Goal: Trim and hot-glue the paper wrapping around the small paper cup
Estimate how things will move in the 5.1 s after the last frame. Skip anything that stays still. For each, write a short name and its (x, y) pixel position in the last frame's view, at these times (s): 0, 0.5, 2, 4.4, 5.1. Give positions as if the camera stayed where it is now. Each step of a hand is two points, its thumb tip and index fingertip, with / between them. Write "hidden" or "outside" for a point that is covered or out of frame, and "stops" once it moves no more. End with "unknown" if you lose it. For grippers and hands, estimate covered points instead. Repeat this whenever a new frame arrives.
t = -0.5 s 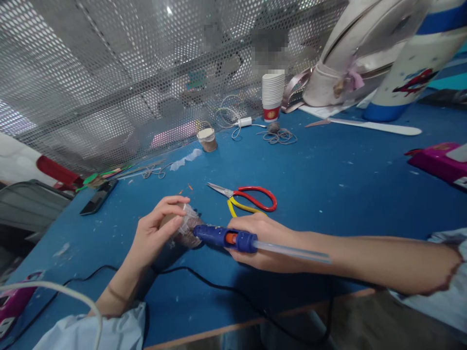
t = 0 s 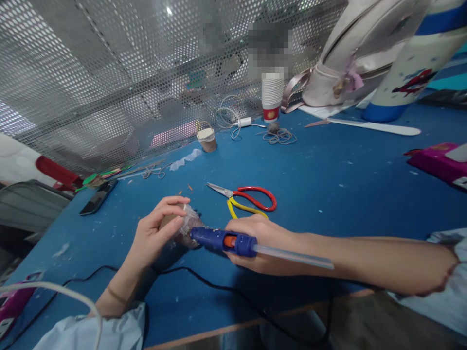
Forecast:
blue hot glue gun: (223, 241) (237, 232) (237, 215) hidden hidden
small paper cup with white wrapping: (185, 227) (184, 228) (195, 231) stops
left hand: (180, 217)/(185, 217) (180, 219)/(185, 218) (198, 226)/(199, 219) (198, 225)/(198, 220) (204, 226)/(201, 220)
right hand: (230, 253)/(234, 250) (237, 244)/(246, 245) (237, 232)/(241, 232) unknown

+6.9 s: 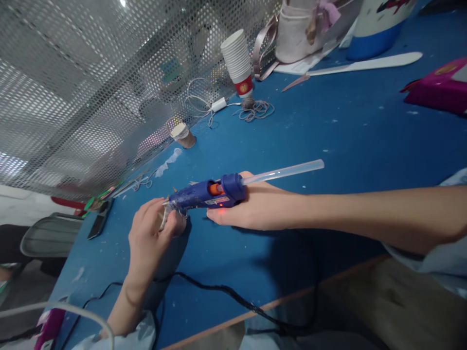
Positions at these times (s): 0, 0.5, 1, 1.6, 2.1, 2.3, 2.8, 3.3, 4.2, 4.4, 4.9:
blue hot glue gun: (209, 193) (210, 195) (203, 215) (207, 207) (207, 205) (207, 205) (206, 213) (205, 215) (203, 220) stops
small paper cup with white wrapping: (171, 220) (165, 227) (167, 223) (169, 228) (171, 223) (172, 226) (169, 223) (172, 227) (175, 229) stops
left hand: (171, 212)/(170, 206) (145, 224)/(163, 208) (155, 222)/(159, 205) (167, 224)/(167, 208) (177, 230)/(171, 222) (180, 237)/(173, 221) (156, 222)/(159, 211) (155, 220)/(163, 209) (157, 220)/(167, 210) (159, 221)/(168, 211) (161, 224)/(168, 212)
right hand: (211, 216)/(230, 217) (211, 218)/(224, 218) (211, 236)/(221, 234) (211, 229)/(220, 227) (211, 229)/(218, 226) (211, 227)/(217, 226) (212, 234)/(224, 232) unknown

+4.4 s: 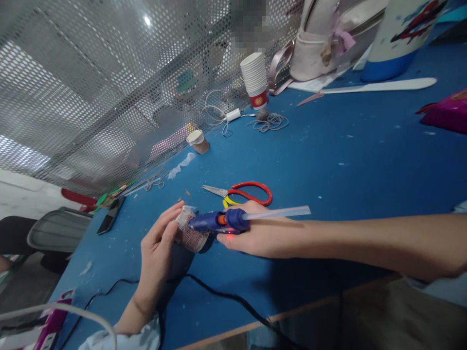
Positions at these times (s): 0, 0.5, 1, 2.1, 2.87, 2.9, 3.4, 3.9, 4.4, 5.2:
blue hot glue gun: (218, 223) (217, 223) (217, 224) (218, 225) (219, 223) (218, 223) (220, 223) (221, 222) (232, 207) (233, 211)
left hand: (175, 221)/(183, 211) (176, 223)/(183, 212) (175, 223)/(182, 213) (176, 223)/(181, 211) (176, 224)/(180, 213) (176, 224)/(180, 213) (177, 224)/(181, 213) (177, 226)/(184, 216) (182, 230)/(190, 223) (187, 232)/(189, 233)
right hand: (223, 240)/(233, 236) (221, 241)/(233, 237) (223, 240)/(233, 238) (224, 238)/(237, 238) (224, 238)/(237, 236) (224, 237)/(237, 236) (226, 237)/(238, 236) (228, 237)/(237, 237) (238, 230)/(260, 230) (242, 235)/(260, 234)

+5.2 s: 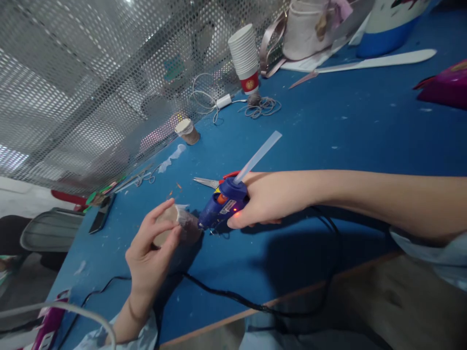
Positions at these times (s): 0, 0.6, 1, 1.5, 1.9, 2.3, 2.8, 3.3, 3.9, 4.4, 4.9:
left hand: (178, 226)/(180, 227) (184, 228)/(184, 225) (188, 229)/(186, 225) (191, 228)/(186, 225) (191, 228)/(186, 225) (192, 229)/(187, 225) (193, 230)/(186, 224) (191, 240)/(187, 225) (186, 229)/(183, 215) (189, 229)/(182, 216) (169, 229)/(172, 216)

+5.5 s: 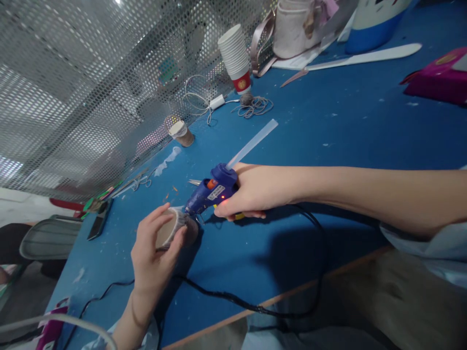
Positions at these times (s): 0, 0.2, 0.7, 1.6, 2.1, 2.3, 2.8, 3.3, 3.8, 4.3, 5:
blue hot glue gun: (212, 190) (212, 188) (214, 184) (211, 191) (211, 198) (211, 199) (209, 201) (202, 208) (200, 209) (198, 213) (198, 216)
small paper cup with white wrapping: (176, 229) (176, 230) (175, 231) (168, 222) (168, 223) (168, 224) (164, 223) (167, 223) stops
left hand: (181, 227)/(174, 217) (188, 228)/(177, 217) (149, 248)/(162, 236) (160, 236)/(164, 230) (171, 224)/(168, 241) (173, 223)/(169, 242) (150, 217)/(163, 227) (156, 217)/(170, 225) (156, 218)/(168, 230) (157, 218)/(164, 237) (157, 217)/(171, 229)
right hand: (218, 215)/(234, 217) (218, 217)/(233, 217) (220, 211)/(233, 213) (216, 215)/(231, 218) (216, 221)/(229, 224) (216, 223)/(229, 226) (213, 225)/(225, 229) (203, 232)/(213, 237) (202, 234)/(210, 238) (199, 235)/(217, 235) (199, 235)/(212, 236)

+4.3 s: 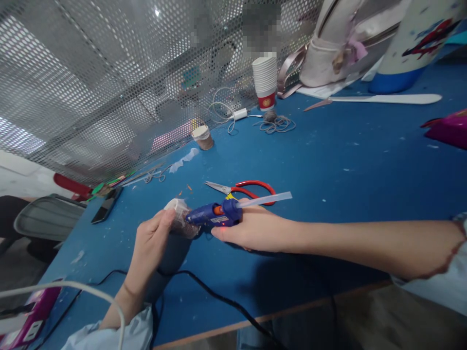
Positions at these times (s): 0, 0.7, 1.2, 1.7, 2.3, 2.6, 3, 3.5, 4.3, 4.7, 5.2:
blue hot glue gun: (216, 214) (216, 216) (216, 219) (215, 217) (228, 203) (229, 201) stops
left hand: (174, 211)/(175, 232) (174, 211)/(182, 226) (176, 210)/(186, 221) (175, 212)/(184, 223) (180, 217)/(174, 238) (181, 220)/(179, 238) (187, 224)/(181, 241) (193, 227)/(184, 240) (196, 227)/(184, 239) (197, 229)/(185, 235) (185, 234)/(180, 223)
right hand: (215, 235)/(232, 238) (215, 235)/(227, 238) (216, 237)/(228, 239) (216, 236)/(228, 240) (226, 227)/(244, 230) (225, 224)/(248, 230) (225, 225)/(246, 228) stops

